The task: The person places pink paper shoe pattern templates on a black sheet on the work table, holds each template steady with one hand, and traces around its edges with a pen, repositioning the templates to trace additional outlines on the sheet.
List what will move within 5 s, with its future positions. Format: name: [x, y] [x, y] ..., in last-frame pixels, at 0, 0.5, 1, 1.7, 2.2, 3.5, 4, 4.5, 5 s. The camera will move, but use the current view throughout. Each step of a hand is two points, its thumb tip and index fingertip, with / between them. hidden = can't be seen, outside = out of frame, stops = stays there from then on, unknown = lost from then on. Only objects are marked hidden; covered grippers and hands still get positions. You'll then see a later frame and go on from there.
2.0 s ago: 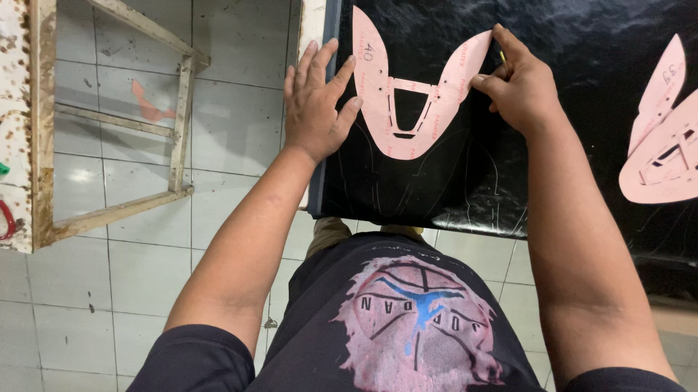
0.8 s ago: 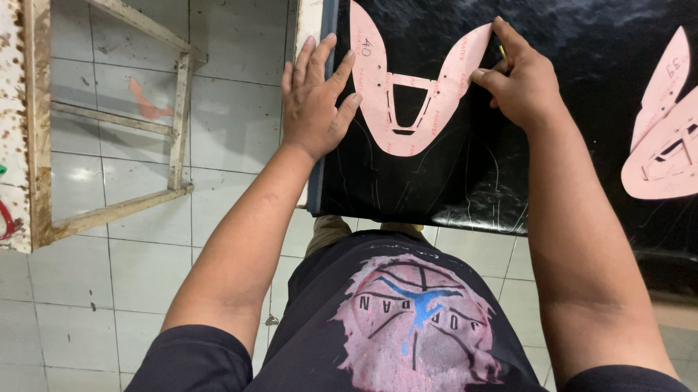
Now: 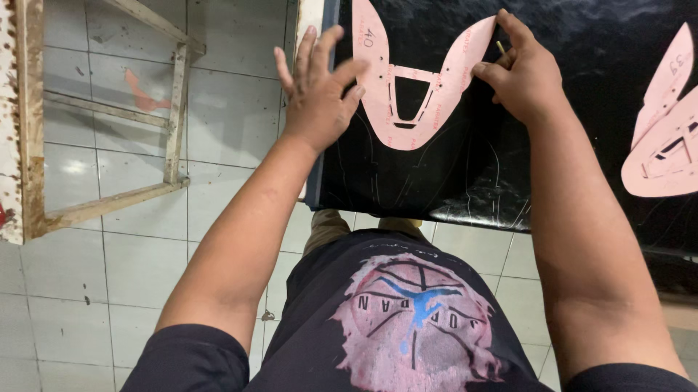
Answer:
thin yellow pen: [501, 48] [441, 44] [377, 110] outside outside [410, 90] [442, 80] [451, 70] [450, 70]
left hand: [365, 90]/[368, 68] [397, 119]/[383, 87] [404, 162]/[400, 152] [389, 93]/[383, 51] [383, 107]/[386, 56] [395, 126]/[383, 53] [385, 109]/[419, 65] [385, 109]/[419, 69] [385, 113]/[420, 72]
right hand: [480, 74]/[510, 13] [446, 45]/[439, 46] [375, 121]/[376, 115] outside outside [413, 99]/[409, 91] [443, 83]/[441, 81] [455, 70]/[457, 65] [454, 69]/[456, 66]

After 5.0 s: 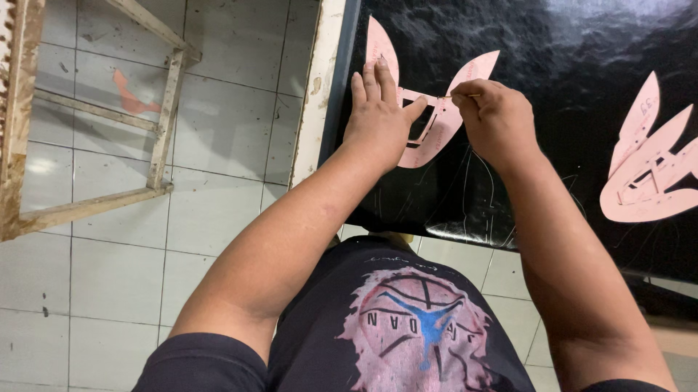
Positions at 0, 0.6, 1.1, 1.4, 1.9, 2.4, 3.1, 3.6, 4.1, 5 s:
thin yellow pen: [452, 97] [502, 52] [509, 52] [482, 102] [433, 168] [430, 167] [405, 165] [468, 132] [452, 115] [446, 139]
left hand: [388, 133]/[423, 97] [394, 152]/[439, 93] [393, 144]/[441, 91] [392, 142]/[439, 91] [395, 126]/[426, 73] [394, 141]/[388, 87] [388, 124]/[385, 95] [387, 141]/[384, 92] stops
right hand: [456, 97]/[457, 94] [503, 50]/[501, 49] [520, 48]/[515, 49] [487, 102]/[487, 99] [435, 174]/[431, 167] [435, 177]/[430, 169] [408, 174]/[401, 167] [467, 134]/[470, 128] [452, 124]/[453, 116] [441, 140]/[445, 137]

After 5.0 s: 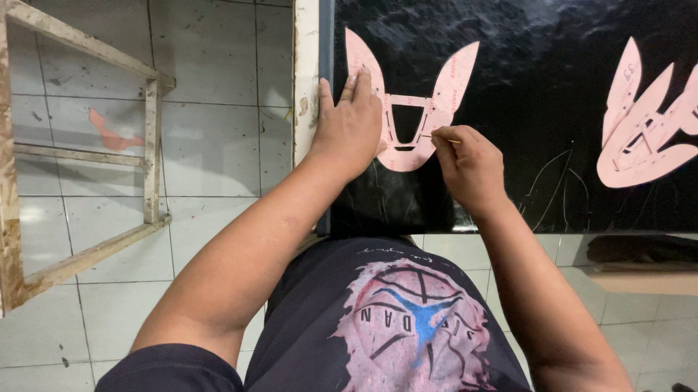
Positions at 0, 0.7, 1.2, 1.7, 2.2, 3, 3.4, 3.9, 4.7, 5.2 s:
thin yellow pen: [440, 137] [431, 148] [411, 150] [407, 134] [408, 134] [400, 112] [396, 134] [398, 106] [413, 78] [464, 97]
right hand: [435, 138]/[438, 135] [427, 152]/[430, 147] [412, 158]/[412, 152] [406, 137]/[403, 128] [407, 136]/[405, 129] [403, 119]/[399, 110] [397, 140]/[393, 133] [394, 107]/[390, 101] [409, 82]/[405, 76] [455, 98]/[454, 91]

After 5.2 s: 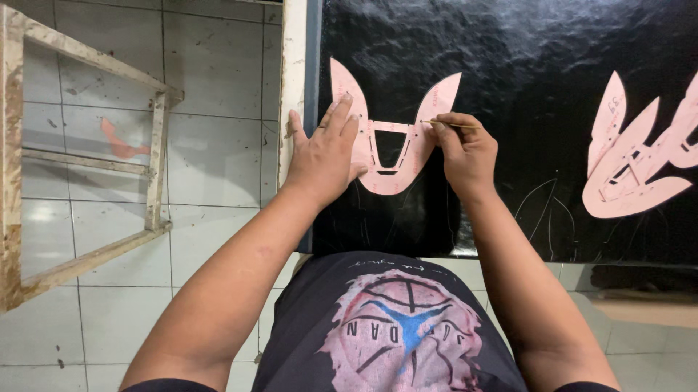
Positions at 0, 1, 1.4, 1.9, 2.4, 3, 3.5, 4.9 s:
pink paper shoe template marked 40: [392, 128] [392, 128] [391, 142] [457, 222] [488, 309] [495, 337] [536, 277] [404, 37]
thin yellow pen: [448, 124] [437, 137] [460, 172] [488, 256] hidden hidden hidden [461, 46]
large glossy black sheet: [510, 133] [510, 133] [510, 133] [510, 151] [506, 168] [505, 133] stops
left hand: [364, 170]/[356, 119] [361, 169]/[353, 117] [376, 201]/[368, 144] [339, 259]/[334, 266] [336, 248]/[334, 239] [319, 267]/[321, 260] [343, 262]/[341, 259] [349, 56]/[335, 0]
right hand: [440, 124]/[439, 118] [439, 137]/[437, 135] [445, 179]/[441, 169] [472, 256]/[469, 253] [498, 336]/[499, 338] [514, 362]/[514, 357] [567, 302]/[565, 295] [443, 62]/[459, 49]

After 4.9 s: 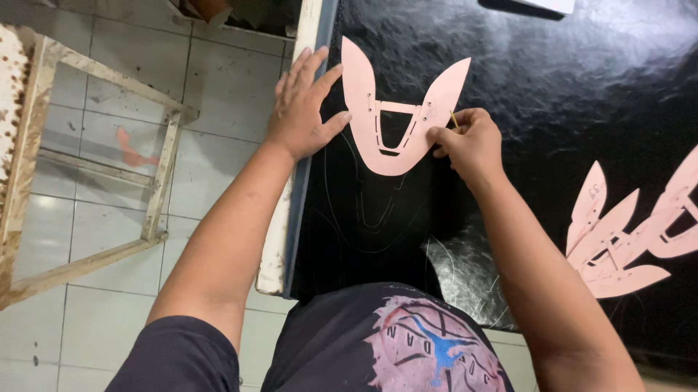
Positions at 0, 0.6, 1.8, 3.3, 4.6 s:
thin yellow pen: [454, 120] [465, 115] [462, 113] [462, 116] [423, 83]
left hand: [348, 117]/[339, 68] [343, 111]/[339, 63] [346, 110]/[340, 66] [345, 111]/[341, 67] [396, 139]/[378, 118]
right hand: [435, 132]/[452, 121] [442, 123]/[449, 122] [450, 123]/[462, 88] [442, 132]/[463, 89] [422, 89]/[419, 89]

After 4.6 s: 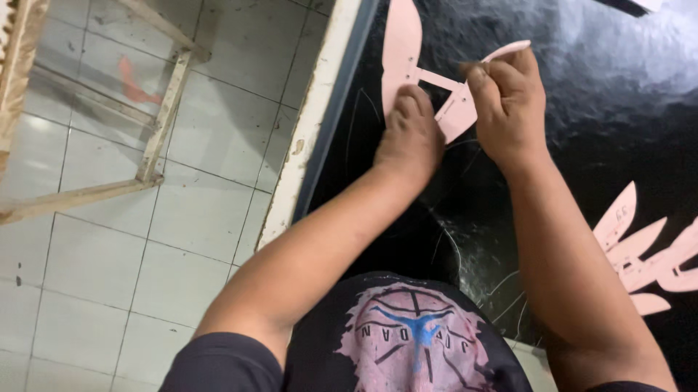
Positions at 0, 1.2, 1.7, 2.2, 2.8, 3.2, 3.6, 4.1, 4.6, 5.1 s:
thin yellow pen: [476, 64] hidden hidden outside [441, 62] [445, 67] [445, 80] [460, 110] [490, 78] [480, 81]
left hand: [426, 121]/[411, 95] [427, 101]/[418, 90] [417, 104]/[410, 71] [408, 97]/[407, 77] [401, 105]/[403, 87] [403, 131]/[400, 87] [401, 131]/[397, 89] [405, 115]/[405, 87] [416, 125]/[444, 78] [415, 122]/[444, 82]
right hand: [473, 71]/[469, 70] outside unknown

